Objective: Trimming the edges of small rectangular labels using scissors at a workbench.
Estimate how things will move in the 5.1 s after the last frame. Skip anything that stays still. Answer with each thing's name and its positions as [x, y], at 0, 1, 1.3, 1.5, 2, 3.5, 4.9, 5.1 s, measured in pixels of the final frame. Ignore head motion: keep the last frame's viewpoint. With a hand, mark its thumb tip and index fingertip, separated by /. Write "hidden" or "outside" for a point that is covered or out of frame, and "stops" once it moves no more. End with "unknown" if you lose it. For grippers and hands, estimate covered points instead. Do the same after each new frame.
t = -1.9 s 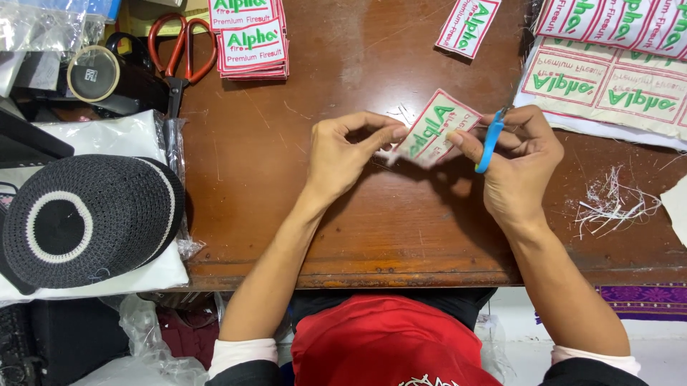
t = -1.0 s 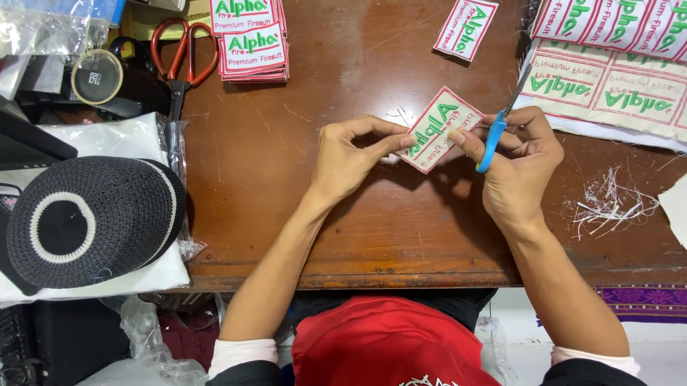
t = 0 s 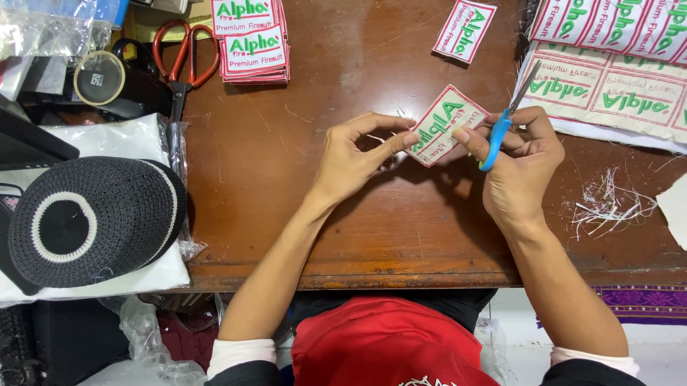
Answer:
white Alpha fabric label with red border: [445, 125] [396, 110] [367, 107] [371, 109] [380, 116] [378, 113] [376, 123] [372, 120]
small blue-handled scissors: [503, 120] [480, 123] [437, 162] [426, 165] [426, 162] [425, 157] [420, 159] [417, 162]
left hand: [414, 138]/[413, 128] [399, 134]/[402, 109] [388, 121]/[376, 101] [393, 127]/[379, 107] [399, 135]/[383, 116] [397, 131]/[378, 114] [399, 120]/[390, 126] [397, 114]/[388, 124]
right hand: [459, 135]/[505, 127] [440, 145]/[464, 127] [411, 185]/[429, 154] [403, 193]/[416, 163] [400, 193]/[413, 168] [399, 184]/[416, 167] [393, 183]/[413, 168] [394, 192]/[411, 172]

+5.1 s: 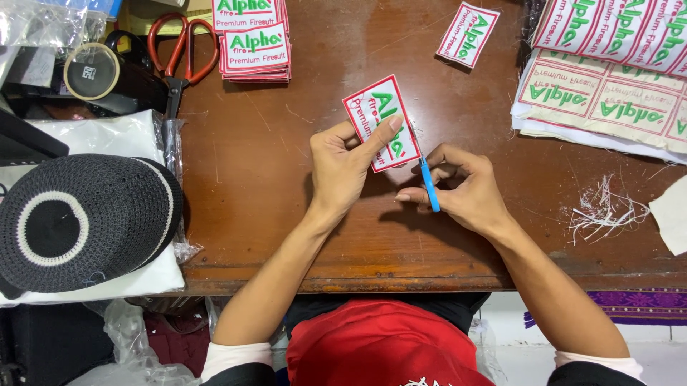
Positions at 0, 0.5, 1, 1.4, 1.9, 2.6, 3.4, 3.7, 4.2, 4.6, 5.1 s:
white Alpha fabric label with red border: [381, 123] [386, 126] [390, 129] [390, 129] [391, 129] [377, 116] [406, 160] [412, 169] stops
small blue-handled scissors: [423, 166] [425, 165] [427, 163] [427, 165] [427, 165] [454, 142] [475, 135] [463, 138] [465, 137] [459, 139] [458, 138]
left hand: [407, 119]/[397, 128] [411, 124]/[401, 130] [414, 128]/[406, 132] [415, 126]/[407, 131] [418, 128]/[409, 132] [395, 116]/[387, 122] [430, 154]/[435, 141] [418, 141]/[421, 137] [404, 128]/[408, 132] [408, 137]/[412, 137] [396, 141]/[410, 132]
right hand: [400, 197]/[417, 177] [399, 193]/[417, 174] [397, 188]/[420, 174] [397, 192]/[419, 175] [397, 192]/[419, 176] [423, 161]/[442, 149] [439, 145]/[466, 131] [428, 156]/[452, 143] [429, 152]/[452, 141] [422, 156]/[444, 144] [422, 155]/[445, 145]

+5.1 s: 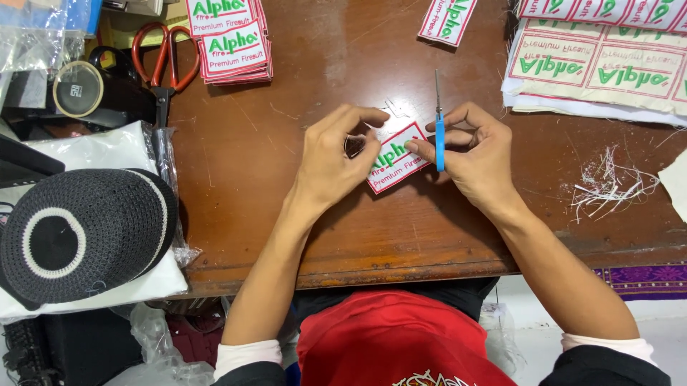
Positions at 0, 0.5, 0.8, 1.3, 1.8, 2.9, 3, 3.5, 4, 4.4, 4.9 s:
white Alpha fabric label with red border: [395, 158] [401, 158] [402, 157] [405, 153] [405, 154] [407, 154] [407, 155] [405, 157] [381, 144] stops
small blue-handled scissors: [439, 122] [437, 129] [438, 129] [445, 122] [443, 122] [450, 117] [450, 117] [446, 119] [441, 146] [414, 155] [413, 154]
left hand: [376, 131]/[388, 121] [399, 144]/[403, 139] [400, 141]/[398, 140] [403, 138]/[404, 130] [402, 138]/[401, 132] [400, 134]/[403, 127] [402, 135]/[404, 123] [405, 137]/[403, 130] [376, 117]/[374, 115] stops
right hand: [404, 143]/[427, 131] [406, 145]/[427, 132] [410, 142]/[430, 129] [414, 134]/[438, 125] [411, 137]/[434, 127] [419, 132]/[442, 124] [418, 132]/[441, 125] [415, 134]/[436, 127] [413, 178]/[425, 163] [402, 179]/[412, 180] [403, 172]/[405, 177]

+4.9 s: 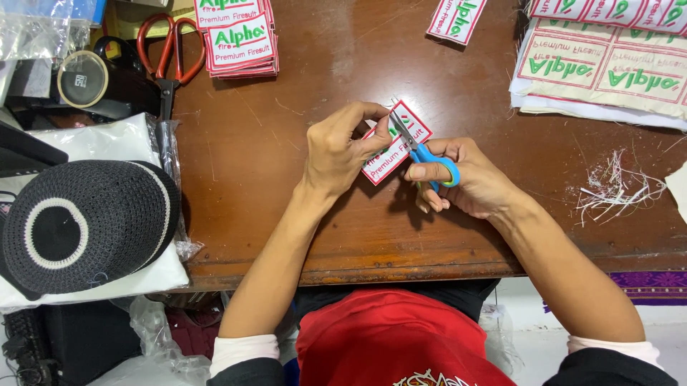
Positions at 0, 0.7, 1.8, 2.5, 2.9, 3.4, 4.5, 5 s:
white Alpha fabric label with red border: [390, 143] [390, 142] [390, 142] [405, 163] [404, 161] [404, 162] [389, 145] [384, 119]
small blue-handled scissors: [420, 152] [421, 150] [479, 119] [463, 114] [462, 117] [461, 117] [463, 111] [477, 113]
left hand: [387, 114]/[386, 114] [387, 116]/[385, 114] [385, 116]/[382, 113] [407, 139]/[401, 130] [408, 133]/[415, 128] [407, 128]/[409, 127] [408, 146]/[396, 94] [411, 134]/[401, 129]
right hand: [409, 170]/[411, 176] [411, 168]/[412, 176] [431, 135]/[455, 125] [426, 133]/[449, 124] [427, 132]/[452, 126] [426, 133]/[448, 125] [425, 138]/[441, 122] [432, 127]/[461, 112]

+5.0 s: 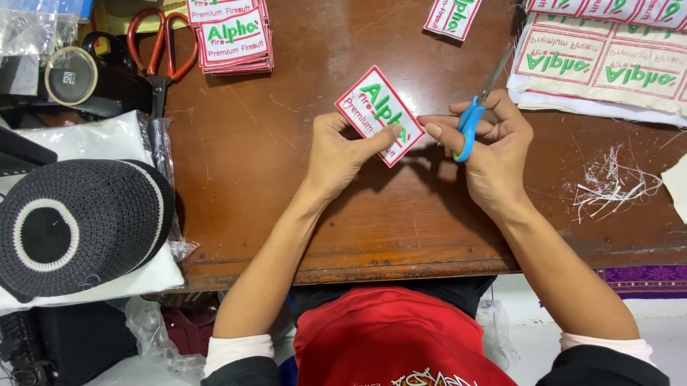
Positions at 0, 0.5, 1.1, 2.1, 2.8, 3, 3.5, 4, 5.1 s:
white Alpha fabric label with red border: [380, 116] [349, 99] [347, 101] [348, 100] [346, 99] [344, 98] [348, 99] stops
small blue-handled scissors: [474, 109] [418, 139] stops
left hand: [408, 131]/[397, 126] [378, 114]/[370, 113] [377, 113]/[368, 114] [379, 112]/[367, 114] stops
right hand: [429, 124]/[458, 109] [406, 160]/[420, 142] [419, 152]/[420, 136] [431, 155]/[424, 137] [403, 151]/[422, 138] [413, 157]/[420, 136] [422, 151]/[424, 135] [428, 152]/[424, 134] [435, 150]/[432, 137]

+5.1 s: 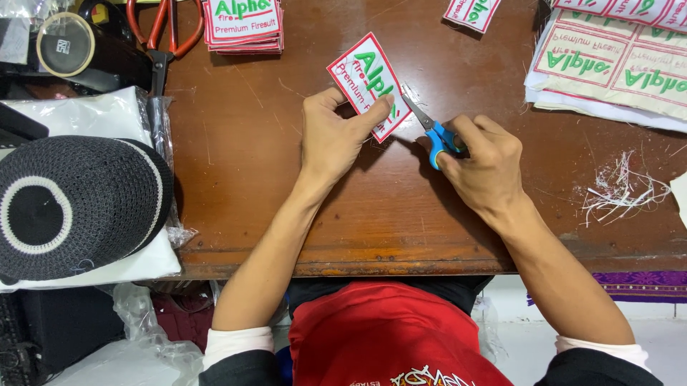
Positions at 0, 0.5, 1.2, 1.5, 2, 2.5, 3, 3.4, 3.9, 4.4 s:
white Alpha fabric label with red border: [370, 87] [368, 86] [370, 87] [370, 88] [370, 87] [368, 82] [381, 92] [413, 102] [420, 98] [415, 102]
small blue-handled scissors: [434, 131] [434, 129] [432, 130] [431, 131] [441, 127] [443, 129] [457, 121] [481, 110] [478, 113] [471, 119]
left hand: [398, 99]/[387, 98] [399, 99]/[386, 100] [398, 103]/[387, 103] [398, 102]/[387, 102] [398, 102]/[387, 102] [397, 99]/[386, 98] [407, 110]/[398, 101] [432, 125]/[382, 55] [438, 125]/[441, 115] [431, 118]/[430, 118]
right hand: [448, 146]/[448, 132] [448, 148]/[446, 129] [450, 148]/[447, 131] [450, 150]/[448, 132] [449, 143]/[451, 129] [417, 148]/[442, 137] [421, 153]/[441, 133] [444, 125]/[475, 106] [443, 123]/[473, 109] [440, 130]/[471, 110]

